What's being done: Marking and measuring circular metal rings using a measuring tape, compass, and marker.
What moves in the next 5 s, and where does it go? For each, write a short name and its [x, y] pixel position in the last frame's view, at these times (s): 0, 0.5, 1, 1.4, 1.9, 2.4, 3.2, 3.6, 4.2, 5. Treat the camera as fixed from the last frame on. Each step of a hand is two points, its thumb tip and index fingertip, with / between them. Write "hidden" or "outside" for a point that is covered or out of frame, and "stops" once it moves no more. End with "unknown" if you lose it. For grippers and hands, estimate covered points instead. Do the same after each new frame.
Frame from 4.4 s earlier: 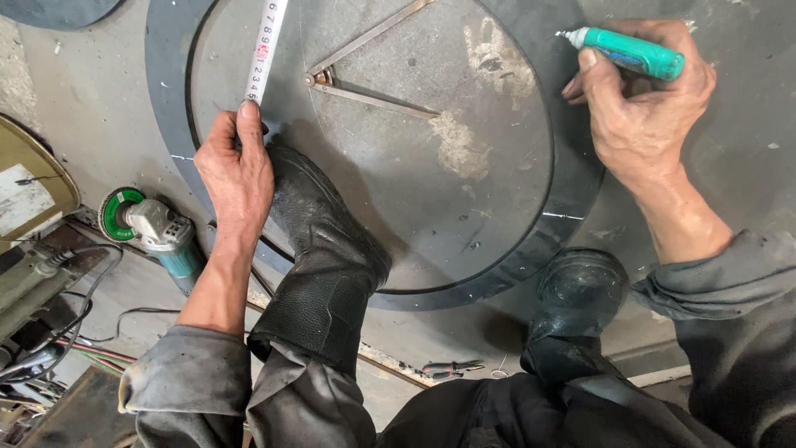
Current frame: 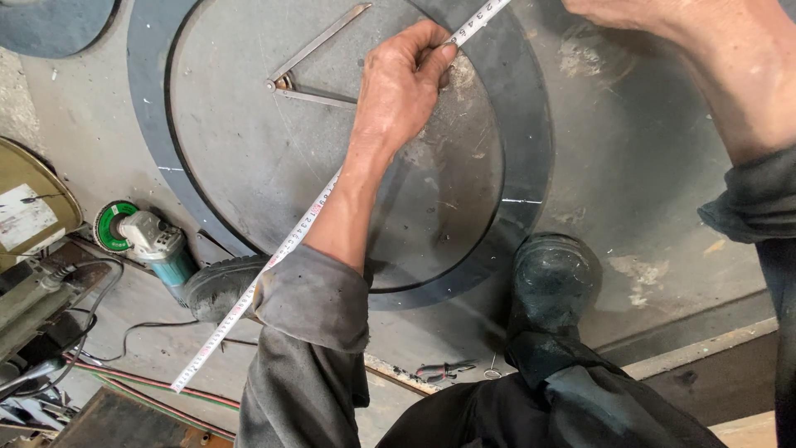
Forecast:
white measuring tape strip: [326, 197] [331, 192] [211, 367] [219, 186] [227, 13] [304, 31] [316, 43] stops
green marker pen: hidden hidden [653, 49] [563, 159] [589, 88] [601, 77] [597, 83] [600, 84] stops
round dark flat ring: [338, 118] [338, 118] [338, 118] [339, 129] [357, 139] stops
left hand: [450, 49]/[450, 59] [455, 50]/[455, 60] [392, 2]/outside outside/[261, 9] [227, 26]/[218, 8] [306, 48]/[309, 54] [315, 48]/[320, 45] stops

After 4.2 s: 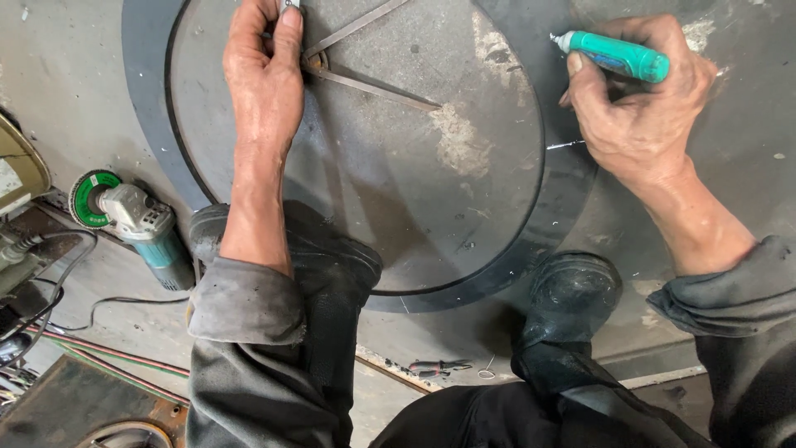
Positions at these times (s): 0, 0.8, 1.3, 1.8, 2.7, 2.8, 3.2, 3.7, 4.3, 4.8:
white measuring tape strip: [291, 5] [292, 5] [290, 7] [290, 1] outside outside [80, 256] [98, 293] [181, 255] [222, 218]
green marker pen: [613, 55] [616, 55] [613, 49] [644, 53] [655, 256] [660, 231] [757, 214] [525, 2] [557, 35] [620, 35]
round dark flat ring: [358, 109] [358, 109] [358, 109] [358, 109] [358, 109] [358, 109] [358, 109] [331, 110] [378, 102] [408, 78]
left hand: [292, 13]/[294, 9] [292, 13]/[295, 12] [292, 13]/[292, 12] [292, 15]/[292, 12] outside [34, 305]/[51, 307] [130, 299]/[151, 304] [186, 361]/[206, 344] [259, 286]/[262, 279] [279, 254]/[242, 262]
right hand: [587, 53]/[603, 54] [588, 52]/[605, 54] [587, 48]/[603, 49] [608, 54]/[629, 49] [628, 257]/[641, 242] [637, 236]/[631, 235] [717, 197]/[731, 180] [462, 99]/[497, 28] [491, 101]/[536, 46] [547, 95]/[597, 46]

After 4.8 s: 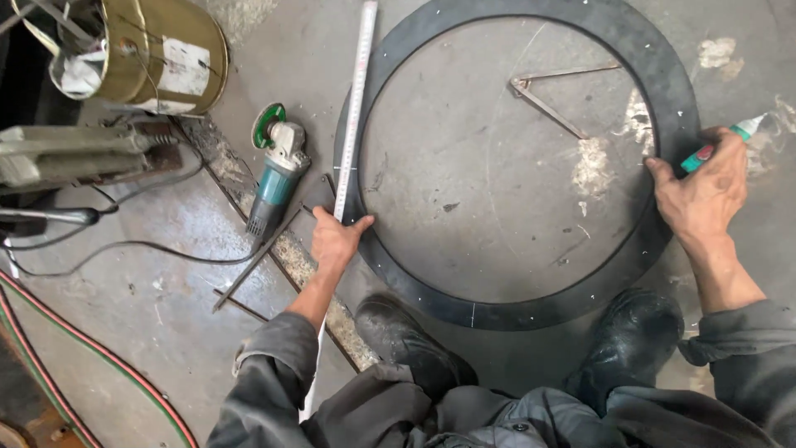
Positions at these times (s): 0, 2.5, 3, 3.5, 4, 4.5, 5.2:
white measuring tape strip: [346, 168] outside outside outside outside [625, 53] [634, 51]
green marker pen: [721, 144] hidden [708, 244] [521, 145] [763, 338] [768, 180] outside
oval dark flat ring: hidden outside outside outside [729, 105] [690, 50] [703, 63]
left hand: [372, 220]/[325, 215] [438, 41]/[412, 2] [470, 81]/[451, 36] [517, 137]/[489, 86] [708, 282]/[699, 222] [488, 92]/[450, 57] [489, 136]/[439, 115]
right hand: [658, 171]/[708, 146] [782, 333]/outside [689, 273]/[704, 237] [527, 167]/[513, 151] [721, 337]/[762, 324] [698, 186]/[765, 172] [721, 175]/[794, 158]

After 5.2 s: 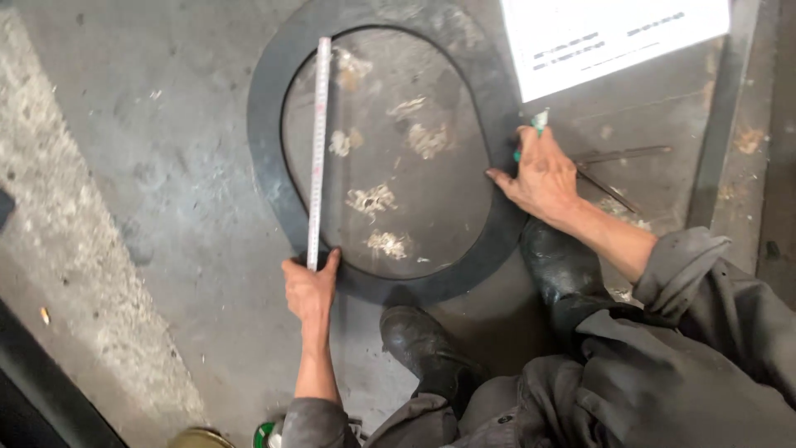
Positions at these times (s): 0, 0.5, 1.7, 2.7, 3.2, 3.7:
white measuring tape strip: [316, 205] [342, 195] [456, 292] stops
green marker pen: [532, 132] [754, 262] hidden hidden hidden hidden
oval dark flat ring: [388, 149] [514, 168] [514, 168] [524, 158] [527, 167] [552, 204]
left hand: [337, 252]/[297, 264] [334, 203]/[292, 195] [525, 317]/[517, 290] [449, 289]/[466, 268] [477, 308]/[486, 279] [551, 368]/[551, 327]
right hand: [493, 172]/[523, 132] [705, 262]/[750, 251] unknown

